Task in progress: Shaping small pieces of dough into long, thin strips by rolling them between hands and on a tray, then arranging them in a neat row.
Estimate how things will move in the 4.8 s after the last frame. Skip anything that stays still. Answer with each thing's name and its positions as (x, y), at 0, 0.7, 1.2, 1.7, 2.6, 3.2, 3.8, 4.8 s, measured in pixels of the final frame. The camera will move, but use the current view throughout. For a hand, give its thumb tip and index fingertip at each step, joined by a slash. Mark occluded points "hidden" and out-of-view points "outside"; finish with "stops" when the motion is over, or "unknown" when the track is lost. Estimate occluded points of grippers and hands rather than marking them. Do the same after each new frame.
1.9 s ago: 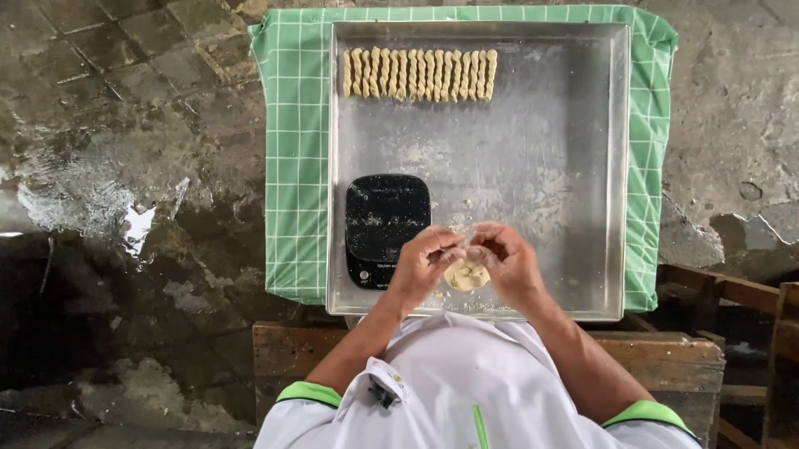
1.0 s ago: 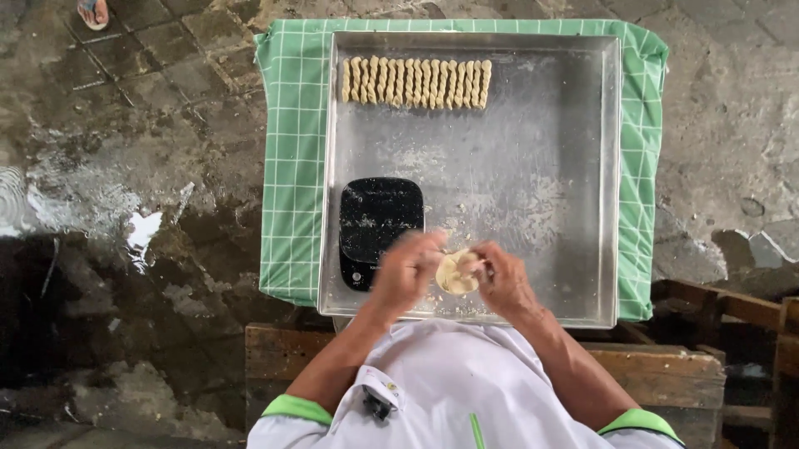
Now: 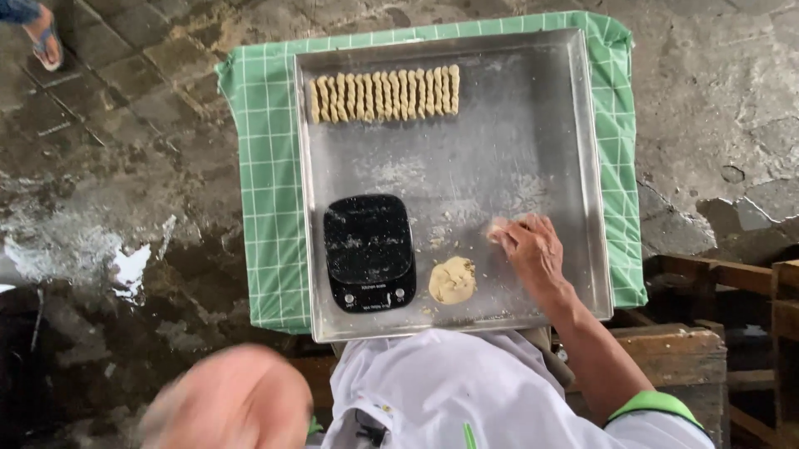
right hand: (496, 232)/(504, 238) (460, 260)/(448, 247) (444, 265)/(465, 184) (448, 297)/(463, 214) (426, 244)/(451, 220) (424, 257)/(450, 212) (473, 262)/(502, 183) (464, 302)/(471, 225)

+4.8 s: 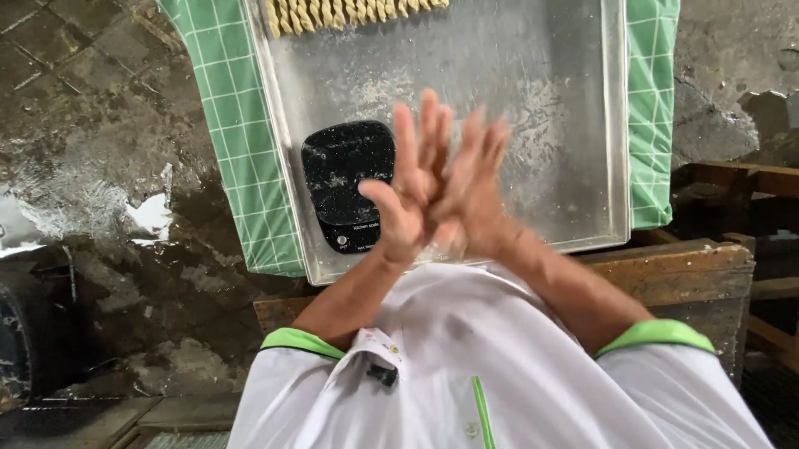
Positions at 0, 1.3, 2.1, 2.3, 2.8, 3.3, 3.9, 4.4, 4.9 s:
left hand: (379, 187)/(418, 111) (384, 148)/(423, 89) (270, 193)/(280, 125) (257, 180)/(243, 120) (278, 137)/(277, 127) (262, 145)/(265, 119) (241, 192)/(237, 174) (283, 166)/(265, 142) (307, 159)/(279, 134)
right hand: (445, 240)/(447, 147) (457, 198)/(478, 130) (466, 69)/(478, 18) (462, 88)/(475, 33) (466, 66)/(482, 14) (475, 127)/(478, 88) (473, 148)/(471, 106) (454, 156)/(461, 116) (452, 140)/(463, 90)

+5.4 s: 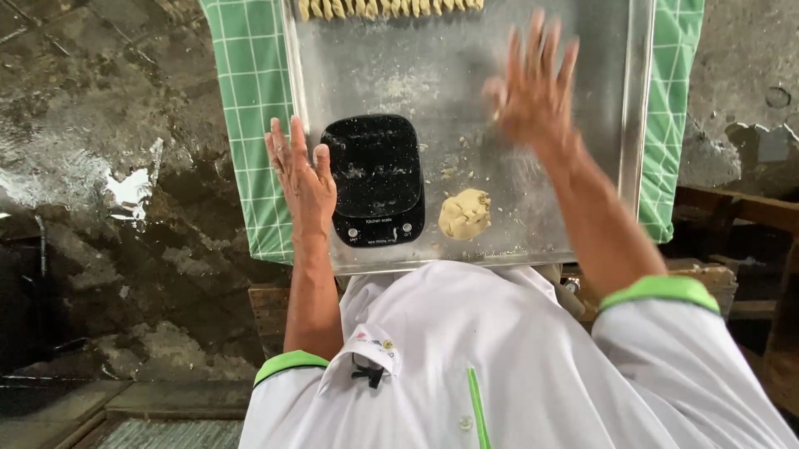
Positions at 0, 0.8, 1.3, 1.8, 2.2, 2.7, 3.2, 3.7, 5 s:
small dough piece: hidden (528, 148) (535, 111) (530, 116) (532, 122) (536, 137) (538, 92) (538, 100) (540, 140)
left hand: (324, 149)/(296, 120) (321, 149)/(296, 119) (313, 148)/(288, 117) (320, 146)/(294, 115) (321, 148)/(296, 117) (320, 148)/(298, 117) (316, 148)/(290, 118) (319, 146)/(291, 116) (494, 182)/(513, 145)
right hand: (490, 84)/(517, 31) (497, 150)/(509, 108) (500, 110)/(517, 68) (488, 129)/(527, 80) (495, 145)/(528, 98) (497, 163)/(524, 124) (501, 21)/outside (489, 64)/(510, 18) (582, 179)/(573, 159)

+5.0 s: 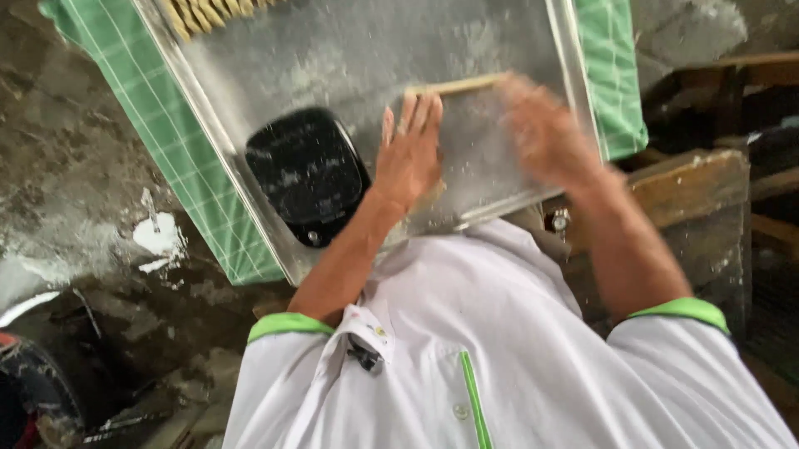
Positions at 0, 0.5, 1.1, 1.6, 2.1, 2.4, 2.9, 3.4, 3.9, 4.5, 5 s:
silver wristwatch: (559, 221) (559, 221) (559, 221) (553, 224) (554, 226) (616, 198) (599, 116) stops
left hand: (430, 145)/(437, 99) (433, 136)/(434, 97) (449, 122)/(436, 78) (481, 111)/(455, 56) (512, 115)/(498, 63) (507, 121)/(501, 69) (507, 116)/(500, 63) (453, 112)/(442, 69) (443, 122)/(445, 78) (426, 140)/(431, 93) (422, 141)/(425, 94)
right hand: (509, 116)/(494, 97) (603, 75)/(603, 52) (599, 230)/(592, 219) (554, 257)/(568, 231) (566, 242)/(571, 227) (615, 194)/(621, 191) (601, 127)/(610, 119) (510, 118)/(519, 77) (468, 91)/(481, 42) (449, 143)/(457, 94) (442, 143)/(450, 91)

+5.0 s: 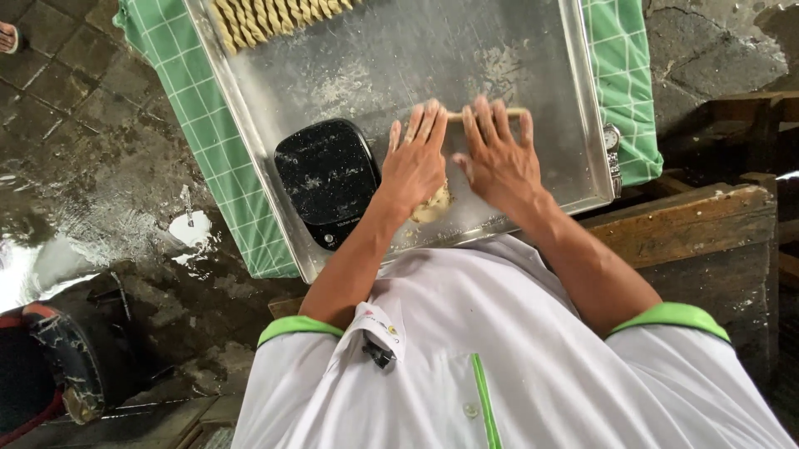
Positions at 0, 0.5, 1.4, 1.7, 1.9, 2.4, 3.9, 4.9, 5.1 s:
small dough piece: (473, 115) (474, 110) (467, 112) (468, 127) (468, 117) (472, 112) (466, 106) (451, 108) (451, 108)
left hand: (436, 153)/(443, 109) (443, 144)/(445, 105) (441, 146)/(443, 107) (441, 166)/(443, 130) (444, 150)/(441, 116) (440, 151)/(437, 115) (433, 168)/(441, 125) (409, 179)/(414, 148) (432, 199)/(436, 175)
right hand: (455, 156)/(466, 109) (457, 149)/(464, 102) (449, 138)/(459, 92) (453, 172)/(465, 127) (450, 155)/(460, 106) (454, 156)/(471, 108) (487, 148)/(498, 113) (456, 173)/(451, 170) (450, 184)/(443, 180)

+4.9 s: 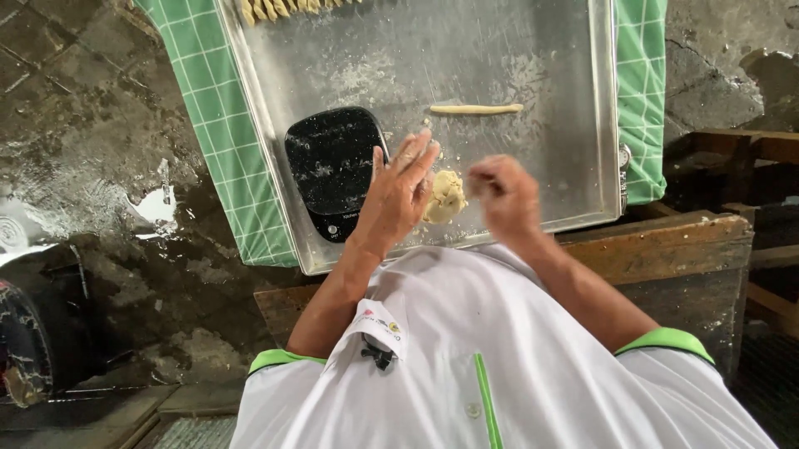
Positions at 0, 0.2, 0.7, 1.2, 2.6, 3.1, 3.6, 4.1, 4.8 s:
left hand: (429, 175)/(437, 144) (448, 197)/(452, 173) (471, 198)/(461, 164) (450, 154)/(462, 115) (439, 154)/(452, 106) (434, 159)/(453, 110) (440, 159)/(457, 111) (439, 154)/(452, 104) (447, 150)/(464, 106)
right hand: (475, 174)/(470, 170) (465, 184)/(459, 179) (481, 171)/(479, 162) (481, 147)/(485, 116) (465, 153)/(484, 109) (490, 242)/(494, 243) (497, 243)/(493, 244) (493, 246)/(487, 246) (481, 159)/(485, 121)

